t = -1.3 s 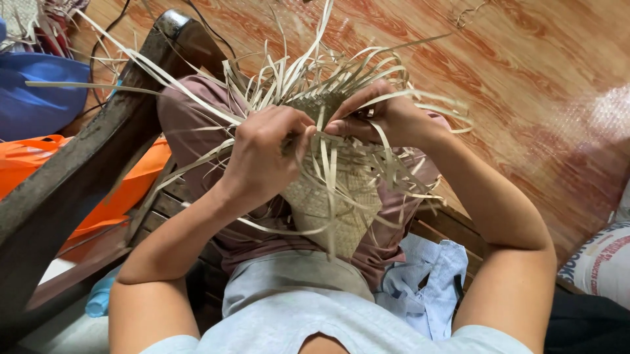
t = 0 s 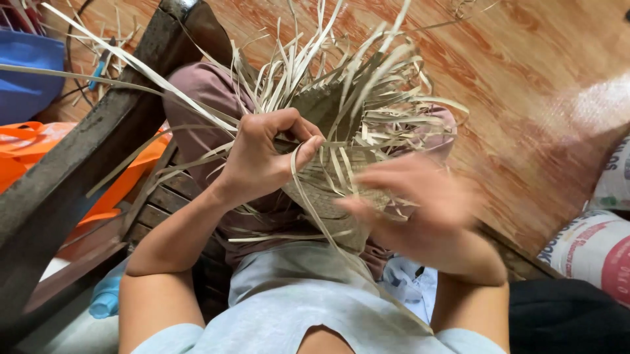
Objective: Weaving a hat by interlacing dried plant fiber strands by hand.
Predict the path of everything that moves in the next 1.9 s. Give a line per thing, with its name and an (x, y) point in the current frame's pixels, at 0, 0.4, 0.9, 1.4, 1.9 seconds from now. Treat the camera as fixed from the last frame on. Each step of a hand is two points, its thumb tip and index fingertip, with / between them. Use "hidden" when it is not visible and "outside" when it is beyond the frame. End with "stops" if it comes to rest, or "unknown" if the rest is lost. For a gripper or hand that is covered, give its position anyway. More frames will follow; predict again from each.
partly woven straw hat with loose fiber strands: (333, 157) (332, 158) (351, 163) (364, 163) (366, 161)
left hand: (319, 146)/(309, 147) (329, 146)/(318, 153) (349, 155)/(338, 166) (362, 156)/(349, 167) (360, 159)/(348, 166)
right hand: (391, 182)/(408, 163) (333, 172)/(331, 168) (356, 169)/(344, 169) (369, 169)/(370, 165) (364, 156)/(368, 154)

